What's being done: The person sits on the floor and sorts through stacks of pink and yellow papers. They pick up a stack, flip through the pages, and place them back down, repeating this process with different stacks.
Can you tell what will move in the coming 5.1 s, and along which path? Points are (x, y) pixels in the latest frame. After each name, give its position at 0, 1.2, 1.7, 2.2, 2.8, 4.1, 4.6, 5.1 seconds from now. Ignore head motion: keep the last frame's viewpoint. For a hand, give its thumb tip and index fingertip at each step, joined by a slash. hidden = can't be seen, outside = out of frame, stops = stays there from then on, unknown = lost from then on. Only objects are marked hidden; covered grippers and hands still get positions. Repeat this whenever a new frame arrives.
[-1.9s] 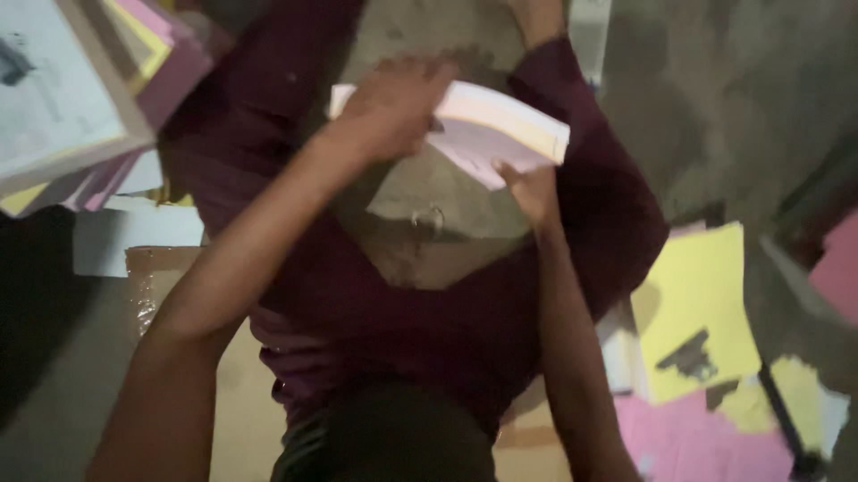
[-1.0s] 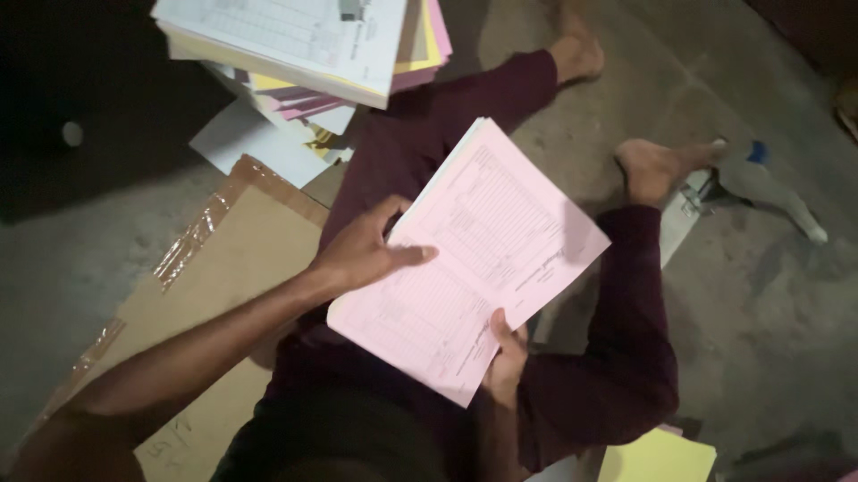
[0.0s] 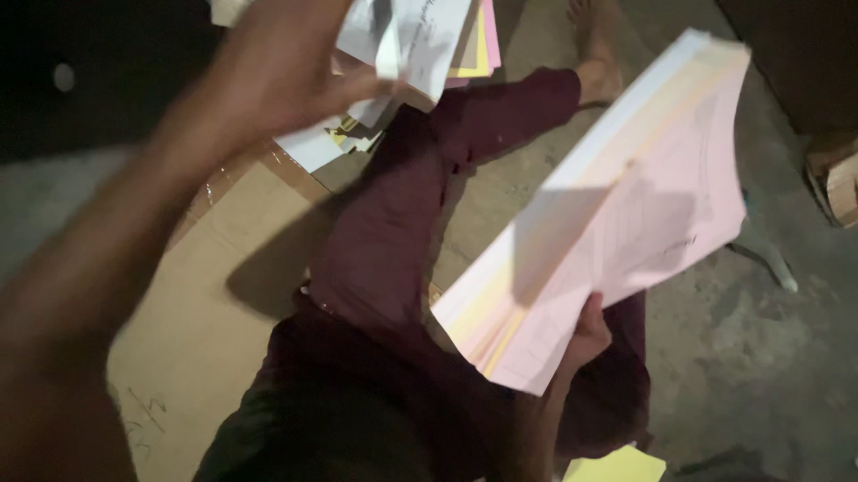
pink-faced stack of forms: (603, 214) (559, 218) (576, 211) (576, 211) (576, 211) hidden hidden hidden
thick white-topped stack of forms: (395, 40) (395, 40) (395, 40) (396, 42) (406, 21) (533, 319) (537, 322) (556, 321)
strip of metal staples: (389, 51) (277, 259) (277, 259) (277, 259) (277, 259) (277, 259) (277, 259) hidden
left hand: (357, 132)/(347, 29) (324, 110)/(299, 72) (307, 80)/(306, 19) (318, 64)/(320, 14) outside unknown
right hand: (597, 295)/(572, 275) (571, 253)/(557, 243) (602, 238)/(604, 238) (500, 63)/(459, 58) (464, 79)/(481, 52) (567, 363)/(574, 357) (552, 357)/(571, 353) (558, 374)/(590, 357)

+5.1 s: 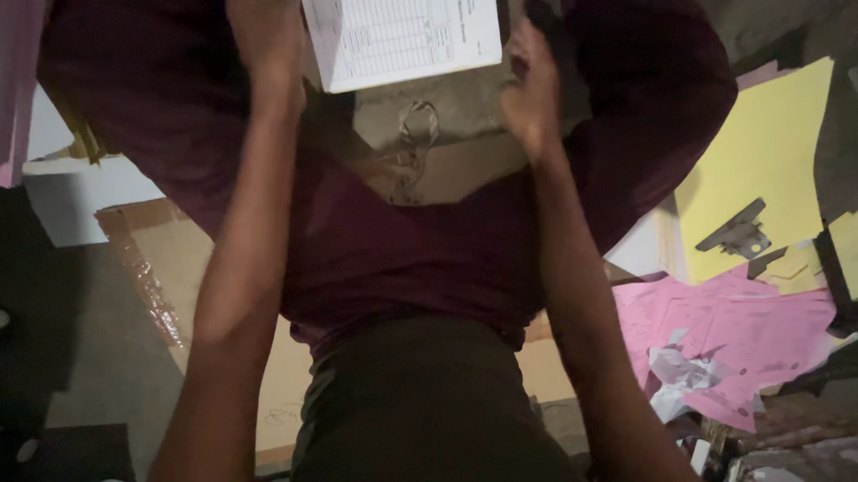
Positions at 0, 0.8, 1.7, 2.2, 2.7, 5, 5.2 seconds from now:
thick white-topped stack of forms: (405, 33) (398, 13) (424, 2) (407, 5) (408, 8) hidden (383, 52)
left hand: outside (390, 0)/outside outside outside outside unknown
right hand: (506, 75)/(521, 11) (493, 32)/(517, 16) (367, 69)/(383, 34) (487, 23)/outside (425, 45)/outside (532, 26)/outside (535, 21)/outside

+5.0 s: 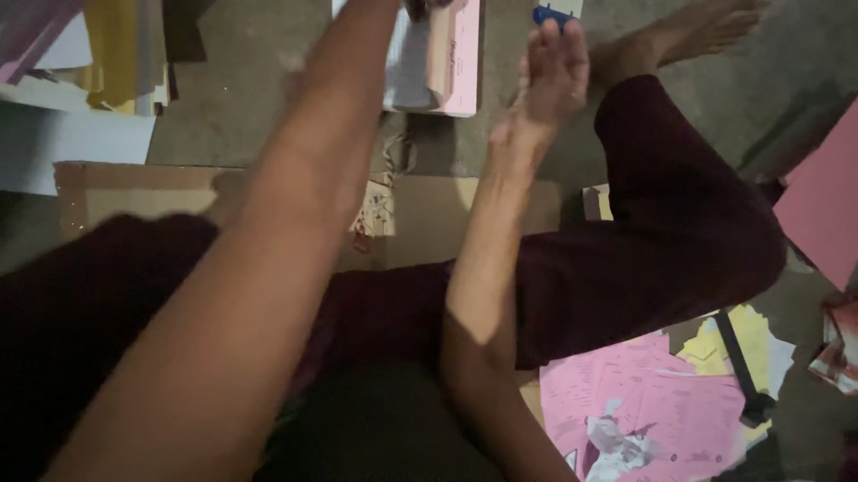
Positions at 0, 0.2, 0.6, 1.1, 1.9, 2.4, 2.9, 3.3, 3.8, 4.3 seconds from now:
thick white-topped stack of forms: hidden (414, 54) (433, 33) outside outside outside outside outside outside outside
right hand: (559, 38)/(569, 20) (567, 30)/(571, 14) (516, 58)/(515, 55) (473, 49)/(494, 20) (402, 45)/(413, 5) (462, 25)/outside (420, 33)/outside (462, 20)/outside (435, 25)/outside (460, 7)/outside

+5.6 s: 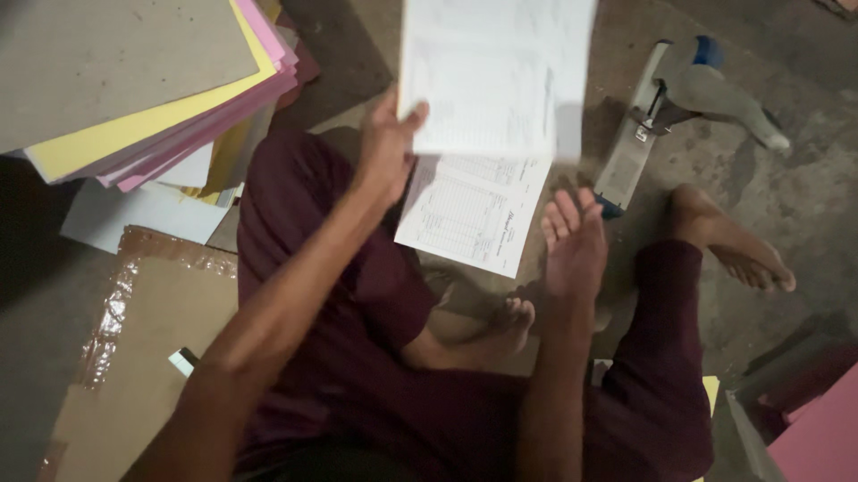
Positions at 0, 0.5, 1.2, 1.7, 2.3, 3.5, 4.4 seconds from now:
thick white-topped stack of forms: (472, 208) (472, 208) (543, 179) (604, 198) (590, 194) (565, 193) (567, 196)
white-topped batch of forms: (493, 70) (380, 29) (410, 89) stops
left hand: (422, 110)/(418, 83) (341, 26)/(335, 27) (485, 223)/(498, 195) (498, 173)/(491, 173) (492, 177)/(488, 185) (493, 173)/(488, 168) (491, 174)/(489, 170)
right hand: (603, 210)/(579, 190) (529, 218)/(530, 214) (532, 227)/(532, 223) (480, 228)/(514, 197) (501, 221)/(513, 197) (479, 228)/(503, 205) (513, 222)/(527, 201)

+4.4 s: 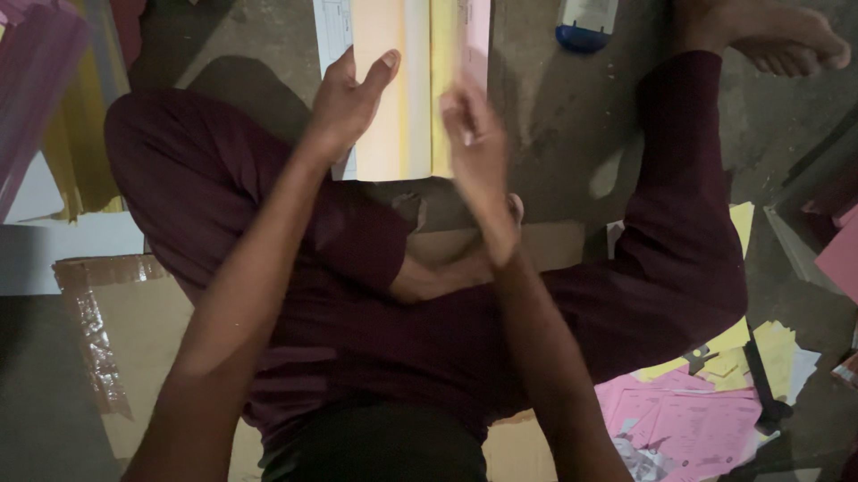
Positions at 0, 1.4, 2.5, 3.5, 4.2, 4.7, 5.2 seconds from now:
thick white-topped stack of forms: (405, 78) (402, 71) (405, 70) (429, 46) (398, 57) (398, 57) (404, 51)
left hand: (394, 55)/(398, 49) (391, 56)/(398, 59) (396, 60)/(401, 56) (358, 97)/(296, 50) outside outside (405, 127)/(421, 88)
right hand: (445, 111)/(460, 76) (502, 86)/(490, 77) (465, 119)/(480, 92) (481, 116)/(475, 90) (487, 92)/(485, 85) (473, 114)/(481, 99) (475, 111)/(476, 98)

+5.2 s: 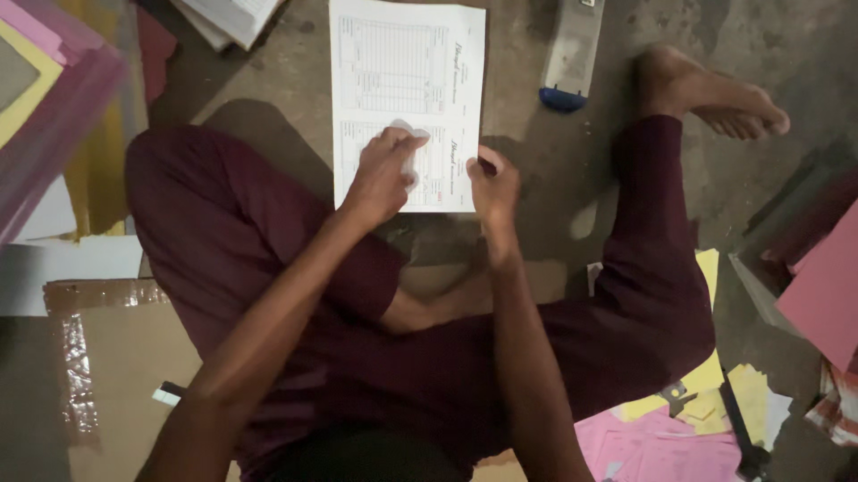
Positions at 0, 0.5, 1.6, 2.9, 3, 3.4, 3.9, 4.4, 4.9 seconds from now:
white-topped batch of forms: hidden hidden hidden hidden hidden (407, 50) outside (239, 1) hidden
left hand: (408, 172)/(423, 139) (406, 123)/(407, 126) (405, 117)/(407, 120) (414, 136)/(413, 121) (409, 137)/(404, 117) (331, 139)/(308, 101) outside outside (396, 143)/(403, 112)
right hand: (471, 160)/(472, 149) (377, 183)/(403, 141) (376, 190)/(401, 148) (468, 147)/(458, 145) (465, 151)/(462, 139) (468, 123)/(459, 100) (451, 141)/(458, 130) (462, 143)/(466, 132) (459, 138)/(464, 128)

